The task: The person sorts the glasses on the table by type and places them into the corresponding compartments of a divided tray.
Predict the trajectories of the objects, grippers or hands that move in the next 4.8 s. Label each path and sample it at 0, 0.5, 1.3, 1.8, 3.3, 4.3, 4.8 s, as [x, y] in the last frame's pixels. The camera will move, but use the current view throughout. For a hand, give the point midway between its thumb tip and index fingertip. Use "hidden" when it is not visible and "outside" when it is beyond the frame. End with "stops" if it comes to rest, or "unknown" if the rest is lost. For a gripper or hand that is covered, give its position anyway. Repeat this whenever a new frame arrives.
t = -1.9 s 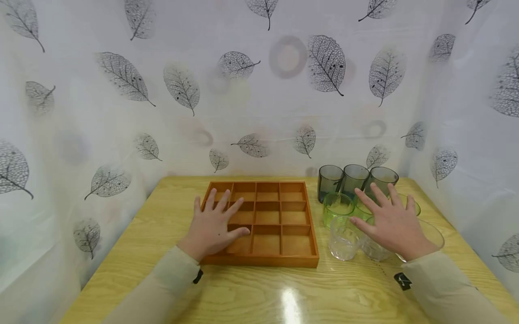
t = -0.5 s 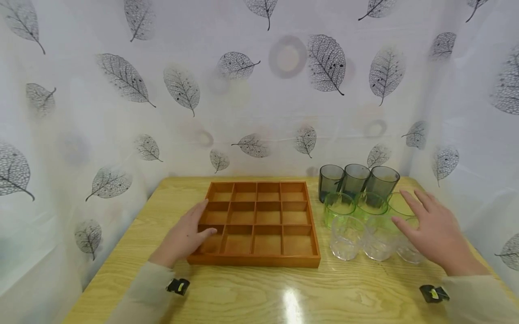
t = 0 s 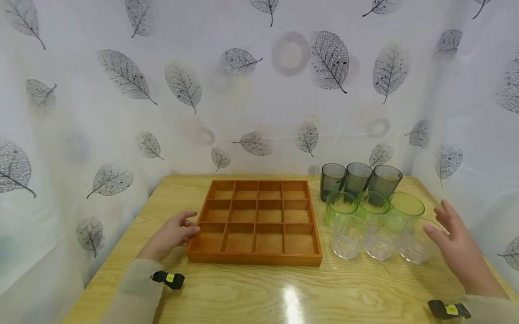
clear glass: [421, 241] [421, 241] [421, 239] [421, 239] [383, 184] [299, 162] [268, 158]
right hand: [436, 213] [432, 226] [422, 233] [426, 231] [388, 178] [298, 153] [265, 151]

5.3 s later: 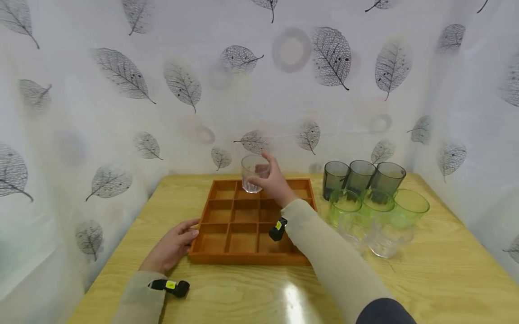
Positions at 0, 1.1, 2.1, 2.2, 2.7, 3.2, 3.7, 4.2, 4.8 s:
clear glass: [255, 174] [247, 185] stops
right hand: [254, 164] [248, 182] [252, 178] [254, 177] [262, 164] [278, 158] [312, 164] [366, 182] [409, 212]

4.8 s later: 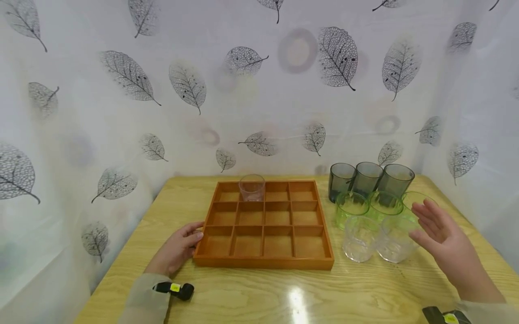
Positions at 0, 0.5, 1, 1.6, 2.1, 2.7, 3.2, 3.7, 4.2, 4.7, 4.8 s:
clear glass: [398, 240] [398, 240] [399, 240] [398, 241] [398, 240] [402, 241] [408, 236] [417, 220] [398, 208] [381, 204] [379, 204]
right hand: [418, 215] [414, 228] [406, 232] [400, 234] [398, 234] [403, 232] [409, 230] [421, 214] [400, 203] [383, 197] [380, 197]

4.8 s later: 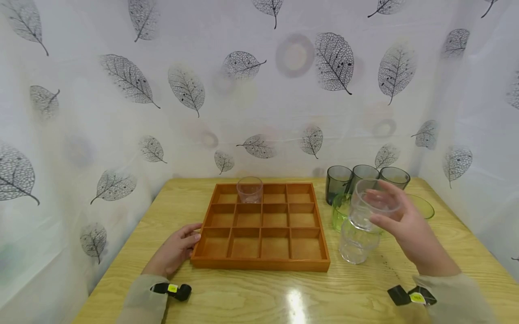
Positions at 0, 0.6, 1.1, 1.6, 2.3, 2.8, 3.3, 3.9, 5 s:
clear glass: [373, 206] [349, 201] [321, 195] [296, 187] [281, 181] [278, 182] [279, 183] [276, 189] [276, 190]
right hand: [374, 199] [352, 193] [323, 188] [296, 180] [282, 173] [280, 174] [281, 175] [278, 183] [280, 177]

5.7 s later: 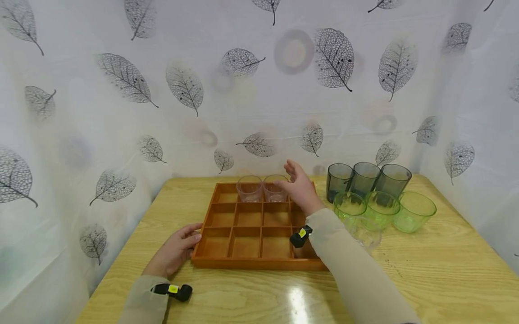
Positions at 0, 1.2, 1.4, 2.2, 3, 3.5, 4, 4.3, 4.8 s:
right hand: [281, 169] [290, 163] [296, 164] [329, 174] [369, 196] [376, 215] [371, 223] [367, 229] [363, 233]

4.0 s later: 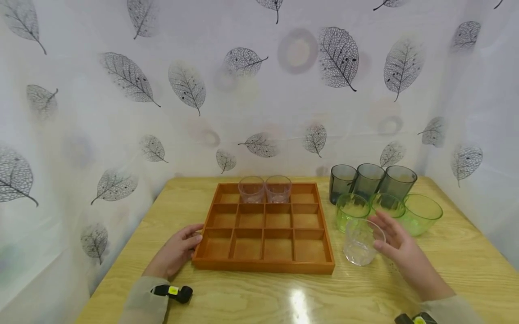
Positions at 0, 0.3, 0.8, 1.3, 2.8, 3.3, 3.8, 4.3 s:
clear glass: [362, 243] [363, 243] [363, 243] [365, 242] [365, 230] [360, 219] [349, 209] [335, 201]
right hand: [375, 226] [372, 232] [367, 235] [367, 236] [368, 223] [362, 210] [351, 199] [337, 188]

